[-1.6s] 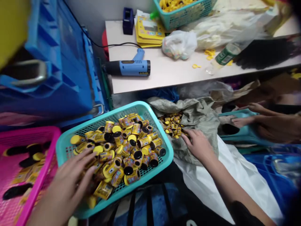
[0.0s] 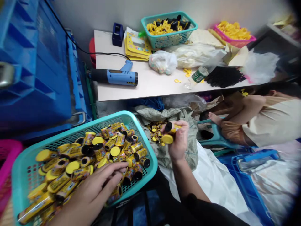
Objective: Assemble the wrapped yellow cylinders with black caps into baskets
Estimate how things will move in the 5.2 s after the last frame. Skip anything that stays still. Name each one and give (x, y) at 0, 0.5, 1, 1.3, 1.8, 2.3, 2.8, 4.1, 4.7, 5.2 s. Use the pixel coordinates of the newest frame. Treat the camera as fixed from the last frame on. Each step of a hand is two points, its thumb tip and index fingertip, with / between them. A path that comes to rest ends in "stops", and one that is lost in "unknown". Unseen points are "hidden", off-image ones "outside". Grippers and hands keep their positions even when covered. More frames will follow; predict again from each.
yellow cylinder with black cap: hidden hidden (109, 156) (159, 124) hidden hidden hidden hidden hidden hidden
left hand: (121, 173)/(127, 168) (120, 168)/(120, 159) (112, 161)/(114, 154) (106, 165)/(109, 153) (115, 136)/(117, 129) (125, 156)/(123, 142) (88, 156)/(91, 142) (138, 130)/(139, 119) (103, 150)/(104, 144) (115, 146)/(113, 141)
right hand: (182, 127)/(175, 124) (122, 148)/(115, 138) (108, 164)/(102, 145) (158, 127)/(160, 120) (128, 135)/(128, 134) (136, 145)/(126, 131) (160, 124)/(161, 124) (162, 129)/(164, 121) (136, 160)/(132, 151) (134, 154)/(133, 148)

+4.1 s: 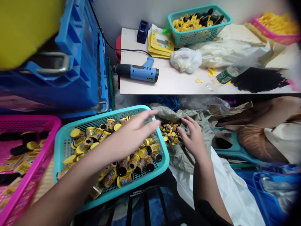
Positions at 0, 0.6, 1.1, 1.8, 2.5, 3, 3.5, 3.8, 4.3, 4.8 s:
yellow cylinder with black cap: hidden hidden hidden (189, 122) (172, 129) hidden hidden hidden hidden hidden
left hand: (160, 121)/(160, 112) (124, 136)/(124, 131) (134, 134)/(132, 130) (120, 154)/(125, 152) (152, 126)/(150, 112) unknown
right hand: (178, 127)/(181, 119) (149, 152)/(146, 143) (148, 146)/(147, 140) (191, 123)/(185, 117) (168, 133)/(166, 123) (155, 139)/(156, 138) (156, 134)/(157, 136) (150, 136)/(147, 133) (187, 129)/(183, 124) (142, 153)/(137, 151)

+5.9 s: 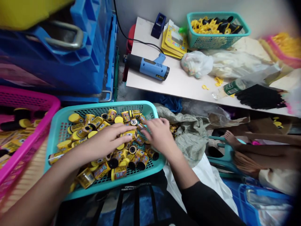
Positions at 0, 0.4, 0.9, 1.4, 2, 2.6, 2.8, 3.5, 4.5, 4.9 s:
yellow cylinder with black cap: (129, 135) (122, 138) hidden hidden hidden hidden hidden hidden hidden hidden
yellow cylinder with black cap: hidden hidden hidden (134, 136) (186, 130) hidden hidden hidden hidden hidden
left hand: (134, 136)/(137, 129) (125, 142)/(122, 133) (138, 134)/(138, 130) (115, 166)/(122, 163) (146, 151)/(149, 137) (123, 155)/(125, 152) (126, 155)/(128, 150) (160, 134)/(161, 121) (133, 151)/(136, 144) (151, 139)/(152, 130)
right hand: (145, 129)/(145, 125) (141, 132)/(138, 128) (189, 126)/(184, 121) (136, 141)/(133, 130) (194, 131)/(191, 125) (153, 156)/(153, 151) (173, 145)/(171, 136) (194, 138)/(196, 129) (174, 143)/(175, 136) (189, 135)/(191, 128)

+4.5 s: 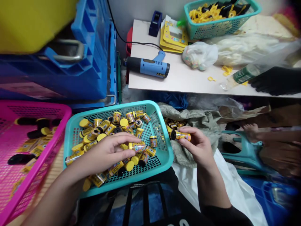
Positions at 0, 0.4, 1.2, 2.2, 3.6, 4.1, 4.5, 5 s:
yellow cylinder with black cap: hidden hidden (148, 142) (188, 132) hidden hidden hidden hidden
yellow cylinder with black cap: hidden hidden hidden hidden hidden hidden (159, 128) (180, 137)
left hand: (137, 150)/(141, 143) (155, 137)/(155, 128) (117, 155)/(123, 139) (149, 138)/(151, 127) (160, 133)/(162, 123) (132, 143)/(127, 138) (129, 148)/(129, 144) (124, 148)/(127, 145)
right hand: (179, 139)/(179, 133) (195, 130)/(197, 123) (147, 147)/(141, 135) (189, 138)/(191, 127) (197, 130)/(193, 124) (141, 134)/(137, 132) (156, 131)/(153, 122) (176, 142)/(180, 132)

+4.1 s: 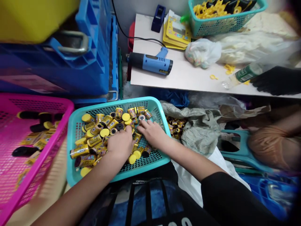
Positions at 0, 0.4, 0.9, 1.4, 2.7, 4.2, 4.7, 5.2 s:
yellow cylinder with black cap: hidden (162, 124) (183, 132) (197, 132) hidden hidden hidden hidden
yellow cylinder with black cap: hidden hidden hidden hidden hidden hidden (164, 139) (165, 147)
left hand: (134, 138)/(129, 133) (131, 143)/(131, 139) (126, 143)/(129, 140) (158, 145)/(155, 138) (148, 140)/(145, 132) (128, 159)/(132, 164) (133, 153)/(135, 157) (160, 153)/(158, 135)
right hand: (143, 130)/(139, 128) (159, 127)/(156, 118) (178, 138)/(182, 128) (195, 133)/(198, 128) (177, 142)/(174, 133) (148, 152)/(143, 145) (162, 148)/(164, 136) (156, 160)/(159, 139)

